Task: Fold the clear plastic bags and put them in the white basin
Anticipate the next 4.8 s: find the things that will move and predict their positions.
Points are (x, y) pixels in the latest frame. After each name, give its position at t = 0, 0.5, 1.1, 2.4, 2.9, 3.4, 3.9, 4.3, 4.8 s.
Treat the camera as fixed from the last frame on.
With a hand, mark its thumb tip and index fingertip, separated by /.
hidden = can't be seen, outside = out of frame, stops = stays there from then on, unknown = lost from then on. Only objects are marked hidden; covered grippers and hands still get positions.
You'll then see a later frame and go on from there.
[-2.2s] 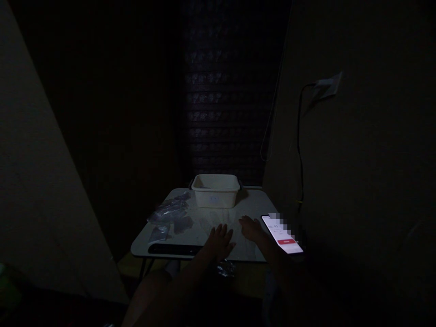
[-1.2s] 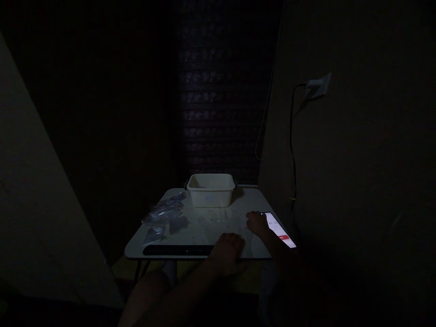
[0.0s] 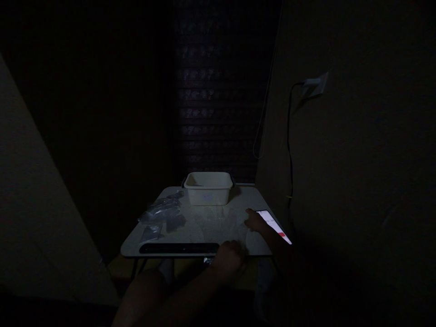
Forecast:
left hand: (244, 265)/(243, 259) (244, 275)/(240, 272) (230, 238)/(230, 233) (197, 222)/(195, 227) (203, 215)/(203, 218) (214, 217)/(214, 212) (208, 237)/(209, 232) (202, 262)/(215, 238) (215, 245)/(219, 247)
right hand: (247, 223)/(245, 213) (236, 222)/(232, 211) (238, 226)/(237, 221) (237, 231)/(233, 225) (237, 230)/(234, 225) (237, 230)/(233, 225) (233, 228)/(228, 228) (235, 227)/(229, 225) (241, 229)/(234, 227)

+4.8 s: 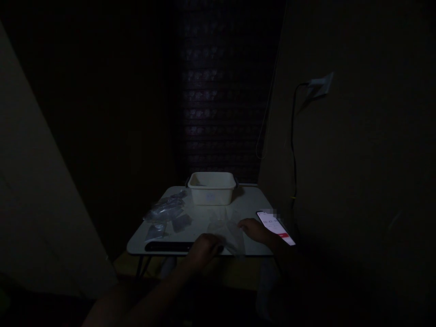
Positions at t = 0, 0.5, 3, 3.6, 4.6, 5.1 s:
left hand: (219, 244)/(223, 246) (218, 222)/(220, 225) (211, 235)/(212, 231) (212, 236)/(213, 233) (211, 234)/(211, 236) (209, 230)/(210, 228)
right hand: (244, 229)/(237, 227) (239, 232)/(236, 231) (245, 228)/(243, 224) (247, 220)/(243, 214) (245, 231)/(241, 224) (247, 226)/(245, 219)

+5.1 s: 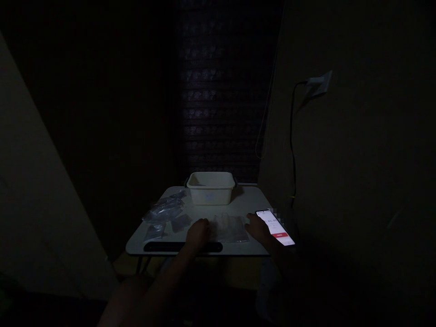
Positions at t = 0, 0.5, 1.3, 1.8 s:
left hand: (208, 229)/(209, 228) (225, 238)/(220, 224) (226, 231)/(222, 220) (227, 230)/(224, 221)
right hand: (247, 226)/(245, 219) (227, 237)/(227, 225) (230, 230)/(231, 219) unknown

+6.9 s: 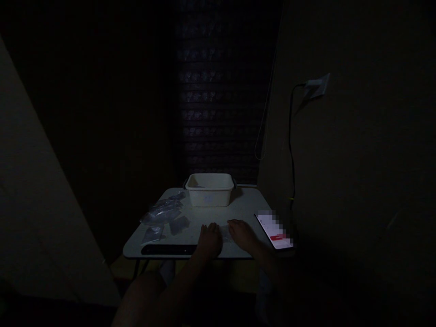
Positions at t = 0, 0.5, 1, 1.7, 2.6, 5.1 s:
clear plastic bag: (226, 233) (224, 233) (226, 233) (221, 229) hidden (225, 214)
right hand: (230, 228)/(225, 225) (222, 240)/(221, 228) (235, 234)/(234, 223) (240, 223)/(238, 216) (242, 227)/(242, 230) (231, 209)/(227, 207)

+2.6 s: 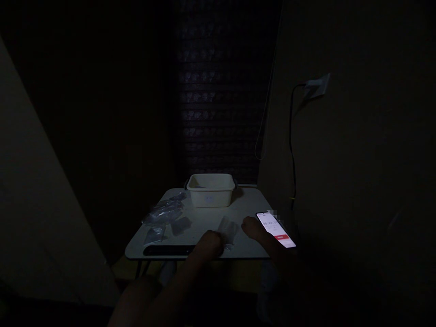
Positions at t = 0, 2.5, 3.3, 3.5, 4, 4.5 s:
clear plastic bag: hidden (227, 214) (220, 220) (220, 222) (223, 229) (217, 222)
right hand: (243, 227)/(244, 230) (233, 209)/(229, 207) (227, 215)/(226, 210) (225, 217)/(222, 212) (224, 221)/(221, 223) (225, 220)/(222, 223)

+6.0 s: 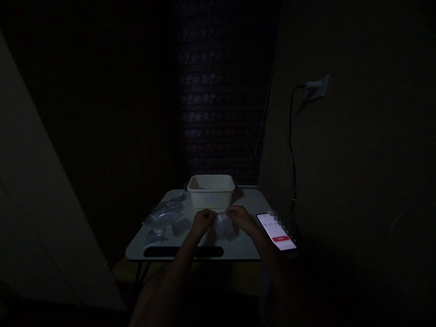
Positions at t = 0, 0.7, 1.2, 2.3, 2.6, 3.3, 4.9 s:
clear plastic bag: (223, 224) (221, 221) (221, 219) (223, 211) (220, 209) (222, 210) (222, 220)

